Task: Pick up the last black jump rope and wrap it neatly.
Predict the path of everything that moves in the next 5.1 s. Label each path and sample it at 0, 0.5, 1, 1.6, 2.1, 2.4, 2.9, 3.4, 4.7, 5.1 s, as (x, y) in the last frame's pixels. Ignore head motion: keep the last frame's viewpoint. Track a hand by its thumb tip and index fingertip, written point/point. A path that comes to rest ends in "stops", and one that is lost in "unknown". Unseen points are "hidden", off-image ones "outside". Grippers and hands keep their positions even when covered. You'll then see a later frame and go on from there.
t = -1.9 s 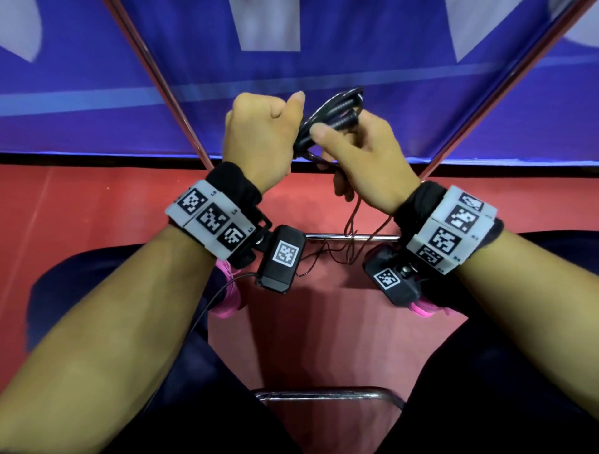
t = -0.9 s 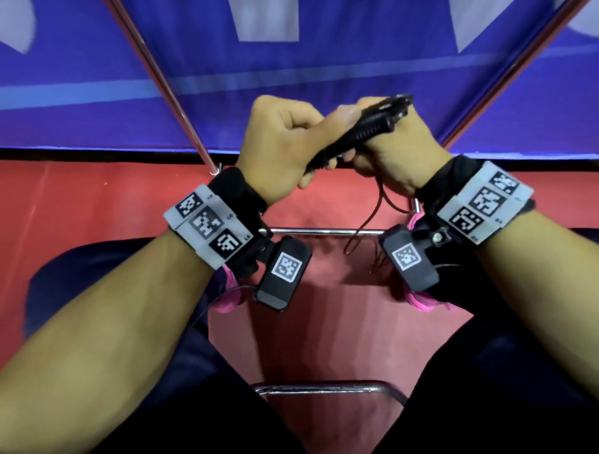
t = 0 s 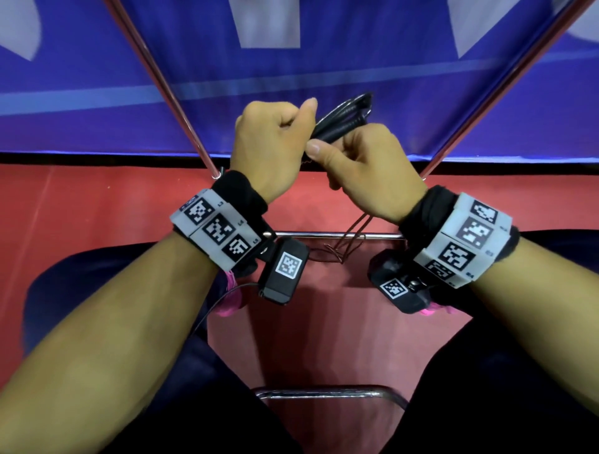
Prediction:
black jump rope: (323, 131) (317, 138) (311, 144) (325, 187) (330, 166) (336, 153) (337, 138) (334, 134) (322, 124) (323, 130)
left hand: (311, 97)/(288, 150) (305, 99)/(274, 144) (305, 109)/(279, 147) (335, 152)/(306, 187) (353, 176)/(323, 178) (336, 149)/(325, 156) (333, 129)/(335, 119) (328, 124)/(327, 119) (333, 120)/(326, 113) (342, 143)/(334, 113)
right hand: (307, 142)/(333, 185) (325, 171)/(331, 175) (334, 174)/(330, 166) (333, 189)/(357, 176) (341, 139)/(358, 134) (339, 126)/(350, 132) (359, 136)/(355, 136) (348, 136)/(344, 148) (340, 143)/(345, 156) (346, 106)/(336, 149)

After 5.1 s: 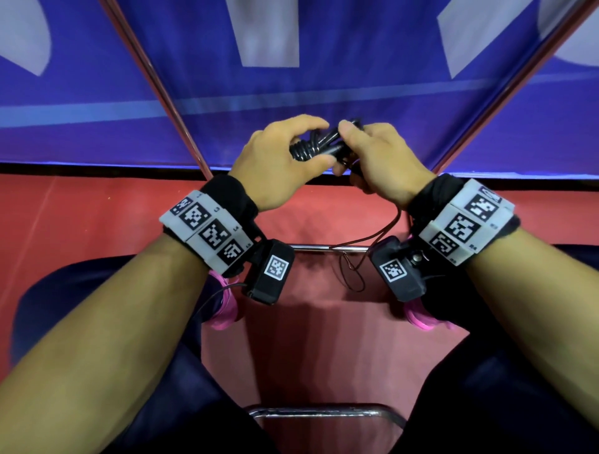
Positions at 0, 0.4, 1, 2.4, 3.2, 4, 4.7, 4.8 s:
black jump rope: (320, 145) (313, 154) (300, 152) (327, 164) (325, 154) (325, 143) (318, 153) (314, 155)
left hand: (338, 158)/(331, 129) (326, 171)/(321, 148) (302, 171)/(292, 152) (328, 119)/(303, 172) (324, 124)/(328, 137) (323, 120)/(318, 138) (336, 170)/(319, 157) (328, 169)/(313, 157)
right hand: (342, 123)/(333, 164) (336, 130)/(329, 166) (332, 183)/(335, 182) (348, 138)/(350, 138) (330, 143)/(338, 166) (335, 115)/(331, 156) (331, 136)/(358, 176) (326, 153)/(348, 181)

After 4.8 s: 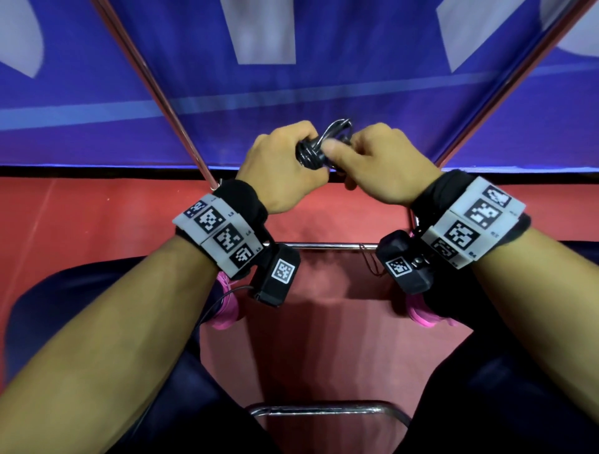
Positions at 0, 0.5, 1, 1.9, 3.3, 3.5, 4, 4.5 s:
black jump rope: (312, 153) (311, 188) (330, 190) (306, 154) (307, 164) (304, 171) (312, 172) (312, 173)
left hand: (326, 167)/(311, 155) (306, 201)/(305, 188) (358, 191)/(326, 199) (305, 112)/(308, 158) (297, 129)/(322, 145) (304, 107)/(324, 150) (304, 113)/(327, 150) (301, 119)/(321, 145)
right hand: (323, 152)/(347, 179) (316, 198)/(319, 191) (336, 184)/(365, 169) (330, 148)/(334, 152) (300, 225)/(295, 144) (292, 230)/(302, 168) (296, 223)/(306, 167) (294, 212)/(308, 164)

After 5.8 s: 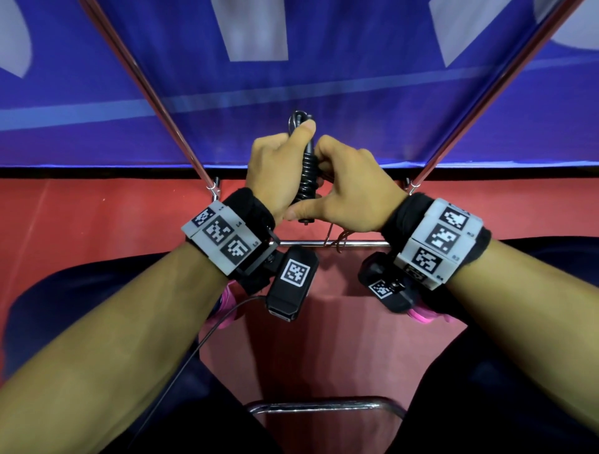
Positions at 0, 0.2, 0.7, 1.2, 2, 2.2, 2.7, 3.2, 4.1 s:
black jump rope: (307, 170) (307, 167) (307, 175) (298, 180) (305, 190) (317, 200) (321, 214) (325, 203) (308, 202)
left hand: (316, 119)/(311, 163) (316, 129)/(319, 158) (316, 128)/(308, 168) (309, 138)/(289, 178) (302, 154)/(290, 191) (303, 171)/(296, 190) (315, 190)/(311, 218) (334, 205)/(308, 217) (328, 158)/(336, 204)
right hand: (283, 215)/(319, 175) (288, 208)/(325, 170) (291, 225)/(312, 184) (318, 186)/(324, 185) (318, 203)/(304, 192) (332, 201)/(326, 190) (325, 193)/(336, 180) (336, 176)/(344, 162) (330, 167)/(315, 146)

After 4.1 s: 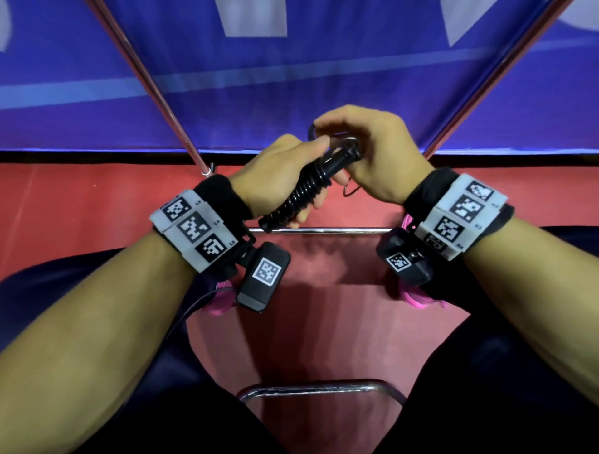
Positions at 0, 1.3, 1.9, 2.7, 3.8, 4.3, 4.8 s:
black jump rope: (309, 185) (308, 156) (316, 176) (316, 195) (329, 160) (315, 141) (315, 144)
left hand: (330, 138)/(337, 188) (317, 170)/(309, 153) (327, 187)/(311, 188) (333, 146)/(347, 197) (320, 128)/(312, 167) (302, 117)/(328, 110) (310, 119)/(330, 121)
right hand: (331, 149)/(316, 127) (323, 167)/(340, 178) (313, 179)/(323, 178) (332, 152)/(314, 123) (338, 121)/(349, 172) (361, 90)/(358, 138) (347, 101)/(332, 144)

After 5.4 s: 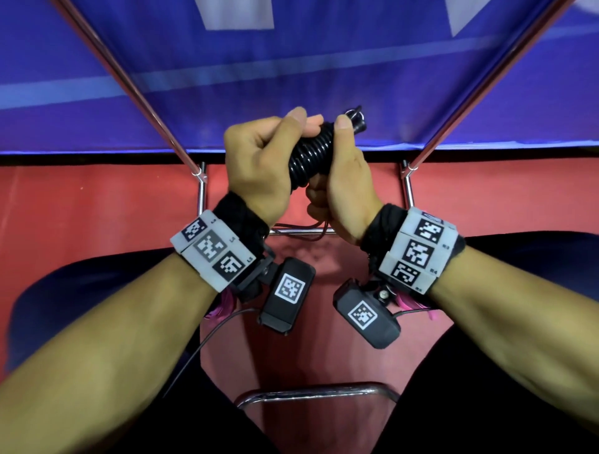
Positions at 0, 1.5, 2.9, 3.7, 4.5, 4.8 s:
black jump rope: (313, 153) (305, 174) (299, 163) (253, 148) (287, 158) (323, 148)
left hand: (295, 116)/(316, 132) (329, 128)/(307, 166) (315, 116)/(301, 155) (262, 133)/(246, 166) (309, 122)/(278, 156) (348, 129)/(316, 161)
right hand: (340, 118)/(325, 166) (331, 180)/(326, 177) (327, 144)/(335, 152) (352, 179)/(355, 173) (399, 177)/(395, 171) (319, 193)/(309, 165)

